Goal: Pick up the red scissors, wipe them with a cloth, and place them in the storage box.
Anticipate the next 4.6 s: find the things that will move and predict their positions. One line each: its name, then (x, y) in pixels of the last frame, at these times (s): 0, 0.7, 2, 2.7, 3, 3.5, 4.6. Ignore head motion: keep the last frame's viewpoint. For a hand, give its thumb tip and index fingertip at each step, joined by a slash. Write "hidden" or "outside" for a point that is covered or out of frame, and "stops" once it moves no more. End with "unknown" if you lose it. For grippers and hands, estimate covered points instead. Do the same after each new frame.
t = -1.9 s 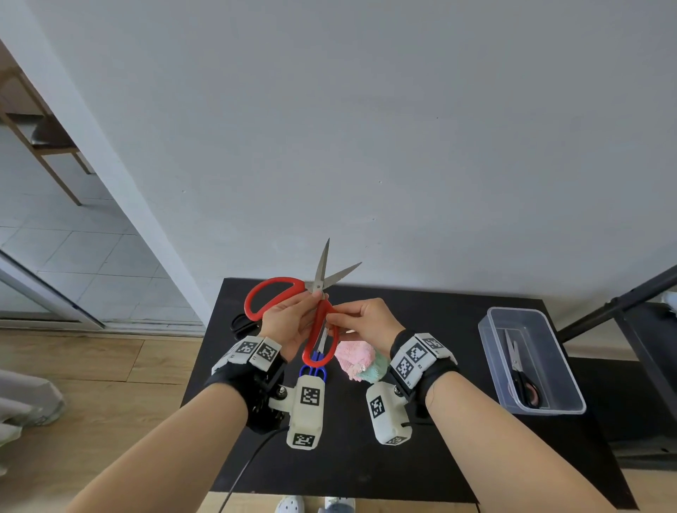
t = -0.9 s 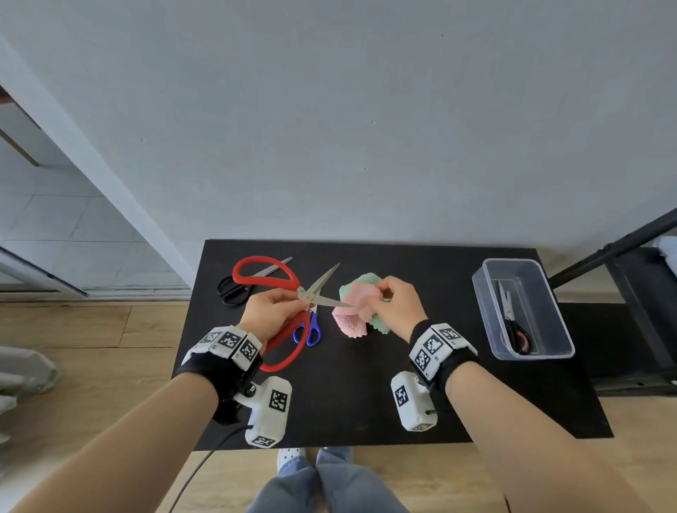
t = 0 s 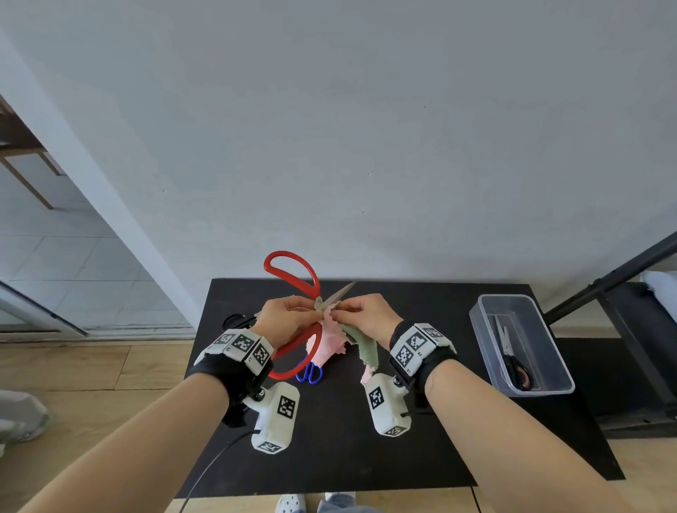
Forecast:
red-handled scissors: (312, 307) (312, 311) (317, 303) (296, 300) (290, 315) (314, 313) (300, 320)
pink and green cloth: (344, 338) (349, 345) (341, 344) (351, 344) (365, 329) (348, 343) (365, 321)
left hand: (323, 316)/(322, 310) (322, 307)/(321, 312) (328, 305)/(324, 308) (306, 299)/(305, 301) (300, 317)/(298, 319) (320, 321)/(315, 325) (305, 325)/(301, 328)
right hand: (328, 311)/(326, 308) (341, 322)/(339, 324) (330, 312)/(326, 310) (346, 317)/(346, 325) (366, 300)/(363, 301) (324, 325)/(320, 321) (348, 298)/(350, 302)

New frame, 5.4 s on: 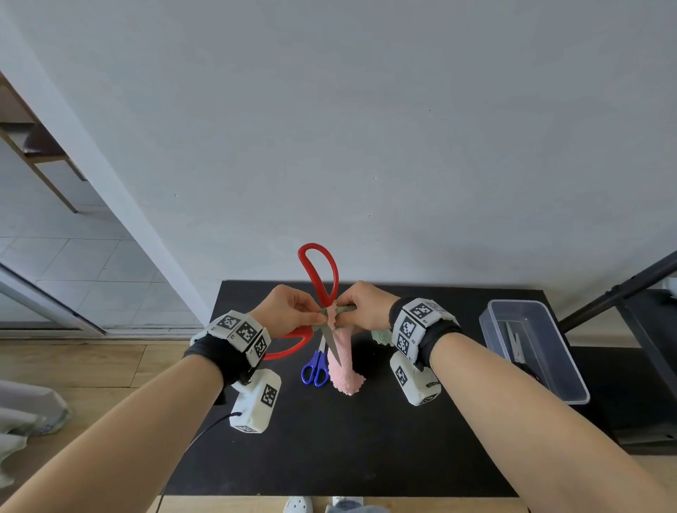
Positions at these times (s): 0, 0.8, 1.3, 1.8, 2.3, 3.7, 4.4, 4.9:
red-handled scissors: (320, 309) (313, 310) (292, 302) (292, 292) (306, 295) (325, 336) (359, 358) (467, 353)
pink and green cloth: (349, 347) (359, 340) (363, 335) (359, 345) (359, 338) stops
left hand: (326, 317)/(322, 321) (320, 312)/(317, 315) (300, 301)/(298, 307) (303, 285)/(298, 289) (314, 285)/(311, 295) (283, 350)/(291, 346) (332, 372)/(329, 366) (451, 353)/(444, 353)
right hand: (329, 323)/(327, 318) (346, 315)/(345, 316) (364, 318)/(366, 327) (350, 331)/(354, 336) (316, 327)/(314, 323) (341, 354)/(337, 346) (342, 369)/(368, 349) (454, 357)/(472, 347)

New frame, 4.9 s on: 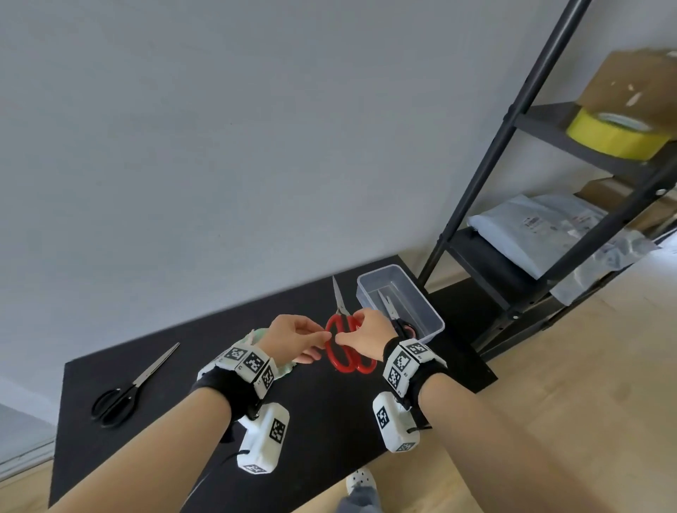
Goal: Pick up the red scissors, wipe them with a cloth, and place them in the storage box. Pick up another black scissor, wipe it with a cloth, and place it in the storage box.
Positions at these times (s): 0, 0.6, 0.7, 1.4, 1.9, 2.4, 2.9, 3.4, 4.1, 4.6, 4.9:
red-handled scissors: (346, 328) (403, 306) (402, 308) stops
pink and green cloth: (262, 344) (262, 344) (262, 344) (262, 344) (262, 344) (252, 367) stops
black-handled scissors: (133, 387) (133, 387) (133, 387) (133, 387) (133, 387) (133, 387) (133, 387) (133, 385) (140, 375) (173, 329) (201, 322)
left hand: (328, 333)/(324, 336) (362, 312)/(364, 316) (361, 315)/(363, 319) (350, 326)/(352, 333) (303, 335)/(309, 339) (150, 402)/(163, 406) (70, 423)/(85, 426) (95, 400)/(104, 391) (106, 401)/(107, 391) (147, 360)/(144, 348) (185, 354)/(188, 335)
right hand: (334, 336)/(348, 321) (395, 310)/(405, 308) (394, 311)/(404, 309) (394, 316)/(401, 302) (363, 307)/(365, 298) (249, 352)/(254, 344) (158, 385)/(165, 379) (129, 397)/(142, 397) (135, 391)/(148, 387) (170, 345)/(168, 341) (202, 338)/(200, 331)

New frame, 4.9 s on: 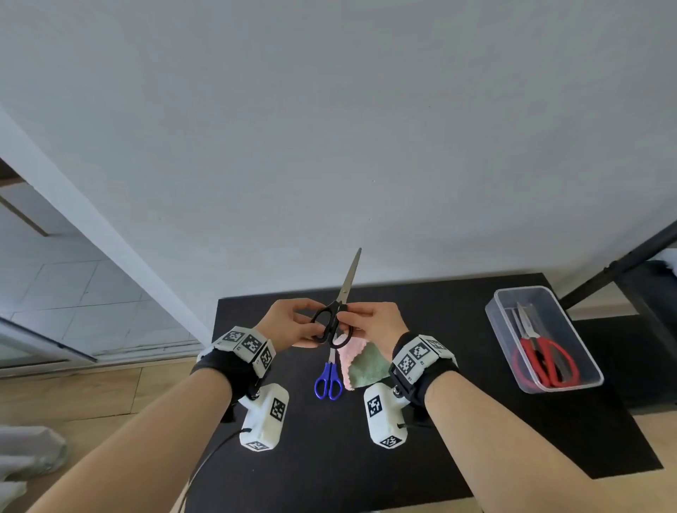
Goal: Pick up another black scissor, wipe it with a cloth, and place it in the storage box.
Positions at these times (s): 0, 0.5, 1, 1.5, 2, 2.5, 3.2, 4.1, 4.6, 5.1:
pink and green cloth: (363, 362) (363, 362) (363, 362) (363, 362) (363, 362) (365, 351) (367, 359) (370, 353) (380, 340) (361, 353)
black-handled scissors: (340, 303) (361, 325) (351, 310) (327, 313) (296, 318) (292, 341) (318, 327) (331, 309) (307, 302) (333, 308)
left hand: (324, 330)/(328, 312) (333, 340)/(339, 335) (314, 313)/(309, 315) (331, 313)/(335, 314) (298, 320)/(299, 319) (296, 340)/(295, 340) (319, 329)/(317, 331) (331, 312)/(329, 311) (307, 304)/(307, 305) (335, 309)/(332, 311)
right hand: (339, 319)/(337, 311) (373, 347)/(368, 336) (357, 338)/(352, 327) (334, 341)/(328, 332) (369, 335)/(366, 335) (359, 332)/(373, 336) (331, 320)/(335, 328) (343, 321)/(344, 319) (375, 305)/(374, 300) (343, 305)/(339, 309)

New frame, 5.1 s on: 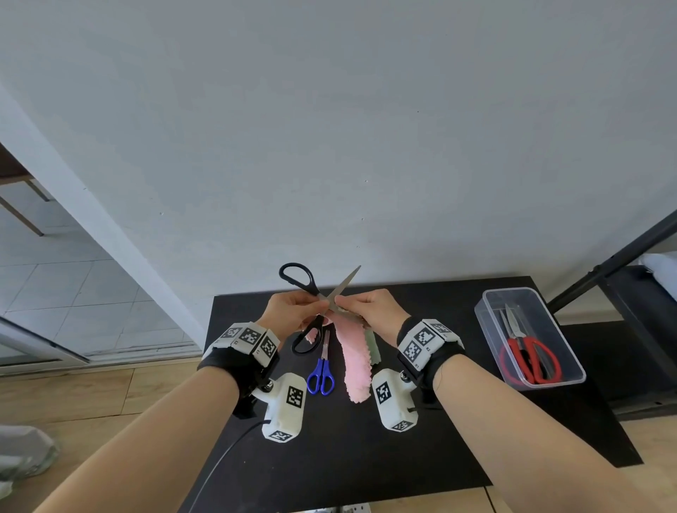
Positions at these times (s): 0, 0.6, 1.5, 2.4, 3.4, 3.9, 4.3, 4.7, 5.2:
pink and green cloth: (352, 347) (362, 347) (362, 341) (338, 350) (349, 340) (342, 347) (336, 348) (338, 349) (353, 337)
black-handled scissors: (326, 303) (331, 300) (310, 290) (326, 302) (318, 300) (323, 298) (325, 305) (322, 305) (293, 295)
left hand: (327, 303)/(324, 306) (333, 299)/(330, 303) (311, 291)/(312, 292) (326, 307)/(327, 308) (318, 301)/(317, 302) (325, 300)/(326, 302) (325, 307)/(326, 308) (323, 309)/(322, 309) (295, 298)/(294, 300)
right hand: (335, 299)/(331, 304) (341, 310)/(342, 306) (369, 310)/(366, 316) (330, 309)/(328, 310) (362, 304)/(356, 305) (344, 305)/(339, 305) (330, 309)/(327, 310) (339, 307)/(334, 310) (377, 301)/(371, 300)

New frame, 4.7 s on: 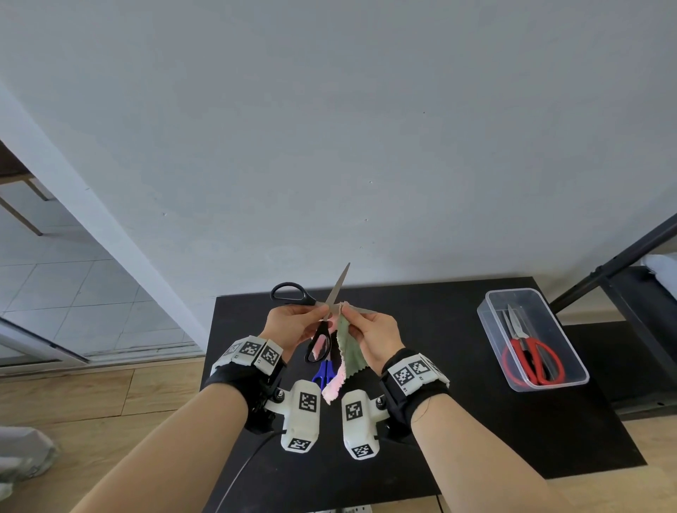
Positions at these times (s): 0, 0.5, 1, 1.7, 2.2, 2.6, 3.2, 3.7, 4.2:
pink and green cloth: (344, 351) (359, 339) (372, 349) (358, 349) (369, 346) (352, 346) (352, 352) (370, 352) (345, 340)
black-handled scissors: (326, 307) (297, 296) (327, 330) (325, 332) (311, 329) (321, 332) (327, 336) (303, 331) (320, 316)
left hand: (327, 310)/(326, 310) (299, 299)/(299, 302) (332, 332)/(328, 333) (325, 332)/(321, 337) (313, 331)/(310, 335) (322, 335)/(318, 337) (327, 337)/(323, 342) (306, 332)/(305, 337) (324, 317)/(322, 320)
right hand: (344, 308)/(338, 311) (381, 302)/(375, 301) (334, 314)/(338, 311) (343, 331)/(342, 331) (365, 318)/(363, 316) (328, 317)/(328, 315) (342, 335)/(350, 336) (379, 327)/(381, 327) (358, 305)/(350, 307)

